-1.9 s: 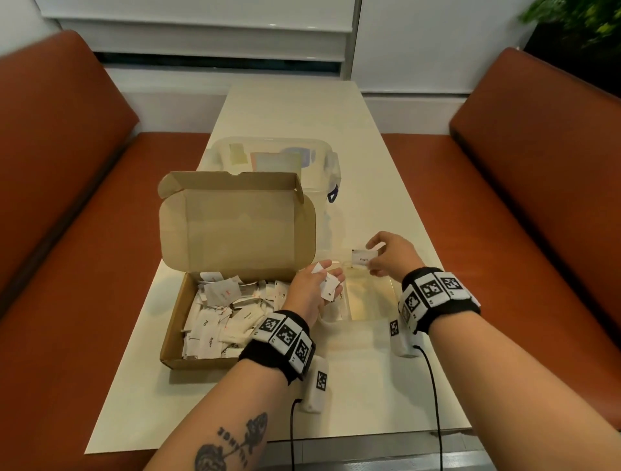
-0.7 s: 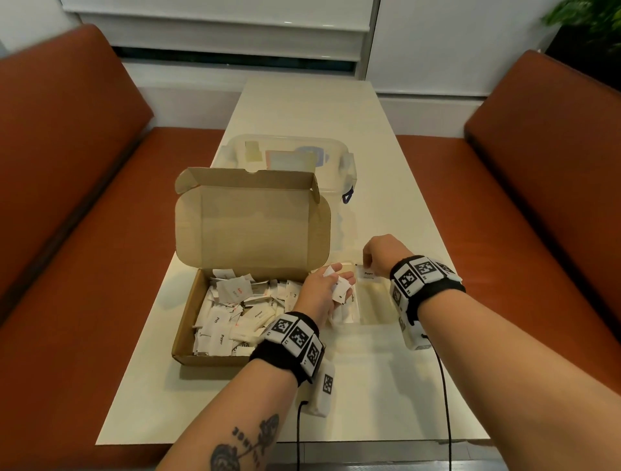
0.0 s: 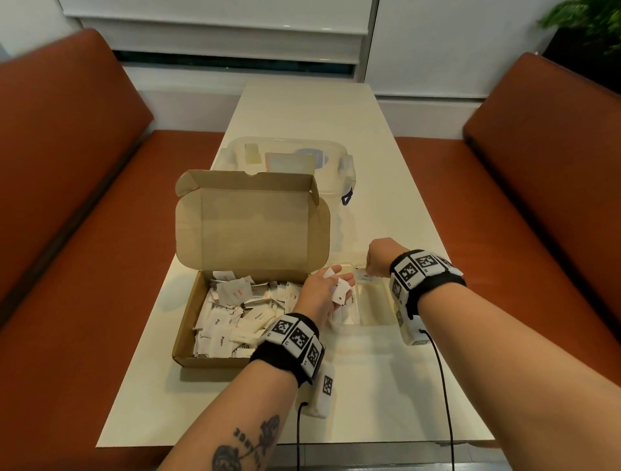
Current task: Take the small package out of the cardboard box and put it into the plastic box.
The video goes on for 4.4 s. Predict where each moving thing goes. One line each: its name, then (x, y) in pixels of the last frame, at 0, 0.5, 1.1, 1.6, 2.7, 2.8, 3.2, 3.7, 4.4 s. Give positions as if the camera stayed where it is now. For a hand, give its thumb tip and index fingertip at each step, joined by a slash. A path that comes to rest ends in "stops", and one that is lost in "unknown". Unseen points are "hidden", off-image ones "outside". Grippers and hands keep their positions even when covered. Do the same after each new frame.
small white packet: hidden hidden hidden (371, 264) (367, 278) (364, 278) (366, 280) (368, 281) hidden
small white packet: (341, 291) (347, 292) (358, 295) (355, 287) (345, 287) (342, 289) (339, 293) (341, 291) (362, 274)
left hand: (335, 280)/(341, 271) (351, 284)/(353, 274) (369, 285)/(358, 263) (363, 269)/(357, 267) (343, 275)/(353, 270) (342, 281)/(351, 275) (339, 285)/(346, 279) (337, 276)/(347, 272) (342, 278)/(343, 270)
right hand: (371, 267)/(373, 264) (347, 262)/(339, 262) (359, 278)/(354, 273) (370, 272)/(367, 262) (376, 270)/(367, 268) (375, 272)/(368, 270) (374, 268)/(367, 269) (365, 264)/(360, 266) (368, 271)/(365, 265)

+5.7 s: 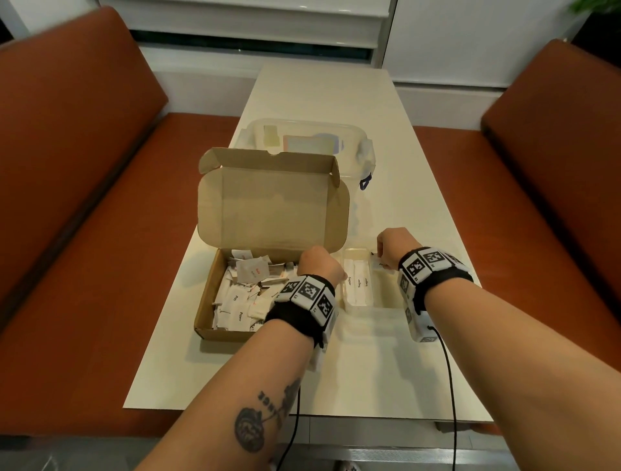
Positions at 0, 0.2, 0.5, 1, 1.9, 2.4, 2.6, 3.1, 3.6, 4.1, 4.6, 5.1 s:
bunch of white packets: hidden hidden hidden hidden hidden hidden hidden hidden (270, 234) (297, 243) (331, 254) (385, 272)
small packet with green print: hidden hidden hidden hidden hidden hidden hidden hidden hidden (305, 218) (329, 233) (391, 248)
left hand: (345, 275)/(324, 264) (346, 274)/(324, 264) (346, 274)/(324, 266) (345, 275)/(322, 266) (257, 249)/(255, 247) (235, 245)/(236, 241) (228, 248)/(232, 245) (227, 247)/(231, 246) (267, 219)/(263, 218) (280, 240)/(283, 230) (333, 245)/(334, 241) (391, 262)/(386, 258)
right hand: (390, 251)/(384, 254) (387, 253)/(385, 253) (392, 245)/(385, 244) (387, 255)/(383, 259) (278, 315)/(272, 280) (250, 283)/(242, 247) (251, 288)/(238, 259) (263, 266)/(256, 256) (273, 242)/(270, 230) (296, 234)/(303, 220) (350, 238)/(334, 233) (401, 253)/(400, 252)

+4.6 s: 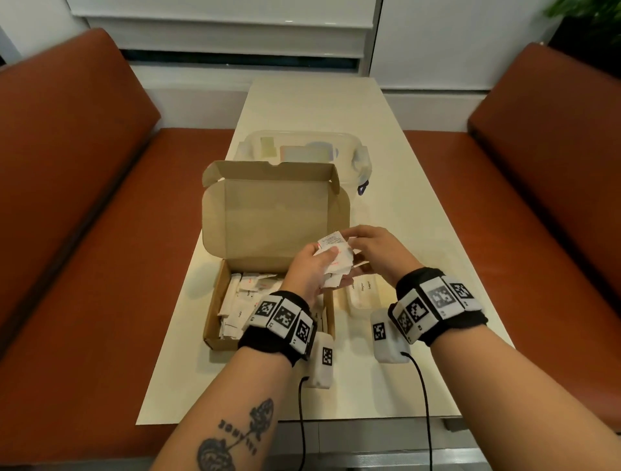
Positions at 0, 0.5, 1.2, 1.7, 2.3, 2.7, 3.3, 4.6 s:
bunch of white packets: (335, 259) (388, 274) (397, 267) (392, 258) (385, 259) (382, 260) (386, 271) (380, 281)
small packet with green print: (332, 239) (394, 250) (414, 265) (412, 270) (445, 271) (433, 273) hidden (436, 274)
left hand: (337, 250)/(337, 246) (393, 263)/(389, 260) (404, 253)/(401, 254) (400, 256)/(392, 244) (388, 253)/(380, 243) (384, 253)/(379, 243) (392, 262)/(387, 253) (384, 275)/(379, 264)
right hand: (352, 242)/(337, 239) (402, 254)/(402, 254) (422, 269)/(417, 265) (414, 269)/(412, 256) (454, 269)/(449, 268) (449, 277)/(434, 275) (411, 246)/(404, 247) (417, 247)/(417, 247)

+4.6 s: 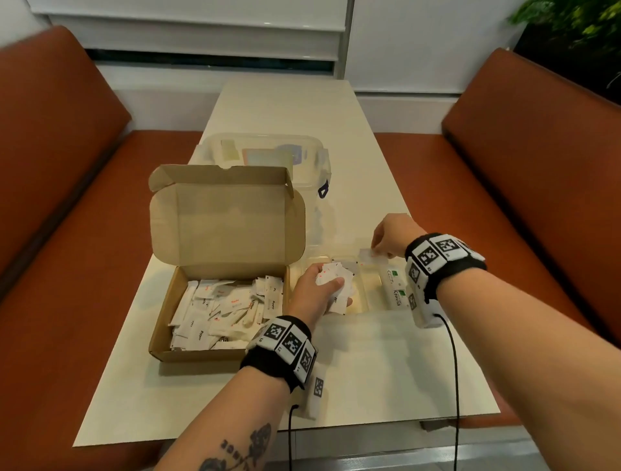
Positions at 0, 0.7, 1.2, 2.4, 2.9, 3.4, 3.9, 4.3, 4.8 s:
bunch of white packets: (337, 286) (334, 286) (335, 285) (328, 285) (321, 277) (319, 279) (321, 281) (321, 281) (319, 274)
small white packet: (372, 256) (363, 261) (364, 263) hidden (345, 266) hidden hidden hidden hidden
small white packet: hidden hidden hidden (345, 270) (369, 256) (344, 268) (346, 269) (345, 269) hidden
left hand: (340, 279)/(336, 268) (339, 281)/(335, 269) (339, 279)/(335, 267) (329, 270)/(322, 265) (317, 268)/(310, 262) (315, 270)/(312, 265) (315, 270)/(308, 263) (315, 270)/(309, 263) (317, 263)/(309, 257)
right hand: (375, 250)/(375, 250) (376, 244)/(376, 254) (376, 258)/(378, 261) (345, 266)/(346, 261) (362, 246)/(355, 246) (342, 263)/(336, 263) (347, 259)/(344, 259) (343, 259)/(342, 257) (325, 285)/(329, 266)

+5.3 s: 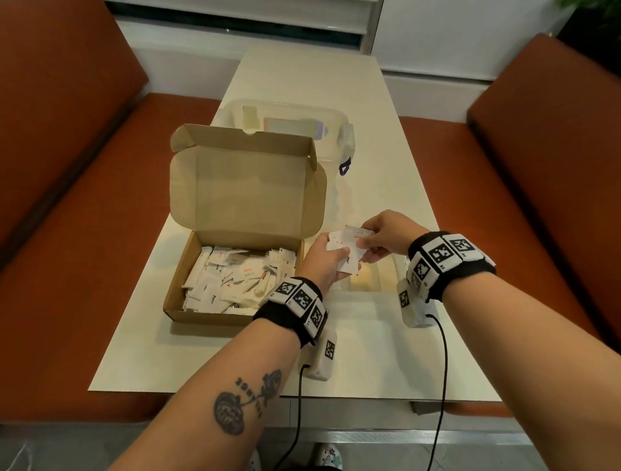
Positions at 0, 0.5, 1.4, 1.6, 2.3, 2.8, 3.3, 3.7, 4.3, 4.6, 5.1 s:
small white packet: (358, 236) (364, 237) (370, 252) (365, 249) (373, 244) (388, 248) (385, 247) (381, 246) hidden hidden hidden
small white packet: hidden hidden hidden hidden hidden hidden hidden hidden hidden (355, 243) (367, 234)
left hand: (346, 252)/(344, 236) (345, 240)/(343, 232) (363, 254)/(358, 239) (355, 250)/(350, 236) (349, 243)/(345, 234) (343, 243)/(340, 231) (343, 243)/(341, 233) (343, 243)/(341, 232) (347, 243)/(345, 234) (350, 250)/(345, 236) (363, 244)/(358, 231)
right hand: (358, 243)/(355, 242) (365, 244)/(367, 234) (374, 250)/(376, 251) (365, 248)/(373, 247) (374, 236)/(375, 235) (392, 237)/(391, 238) (394, 238)/(391, 240) (393, 233)/(389, 235) (353, 238)/(354, 238) (360, 244)/(359, 239) (373, 242)/(377, 237)

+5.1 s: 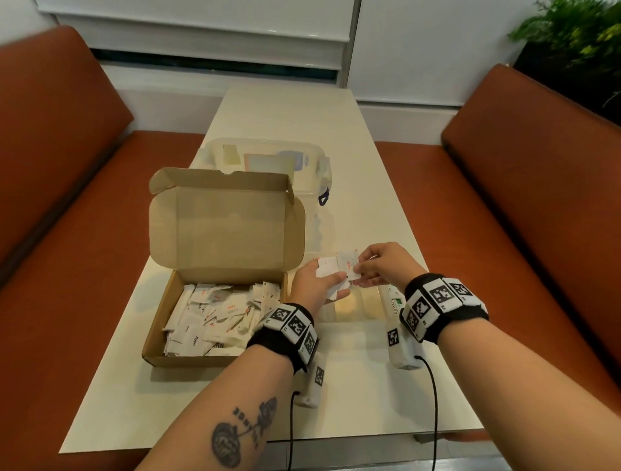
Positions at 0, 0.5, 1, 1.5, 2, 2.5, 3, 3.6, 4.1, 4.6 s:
bunch of white packets: (333, 276) (327, 275) (322, 272) (321, 272) (322, 273) (324, 275) (326, 268) (326, 269) (313, 280) (310, 282)
small white packet: (348, 263) (363, 271) (364, 271) (365, 273) (363, 273) hidden hidden hidden hidden hidden
small white packet: hidden hidden hidden hidden hidden hidden (332, 274) (343, 267) (343, 279) (339, 277)
left hand: (344, 274)/(339, 261) (340, 273)/(334, 261) (333, 265)/(330, 259) (333, 269)/(330, 261) (334, 268)/(329, 260) (318, 252)/(329, 261) (328, 267)/(333, 254) (321, 262)/(325, 255) (305, 274)/(310, 268) (303, 276)/(307, 271)
right hand: (355, 271)/(358, 266) (367, 260)/(365, 259) (378, 266)/(371, 266) (379, 265)/(369, 266) (367, 262)/(365, 262) (333, 268)/(331, 259) (324, 269)/(342, 270) (347, 266)/(350, 259) (345, 271)/(349, 267) (351, 263)/(347, 265)

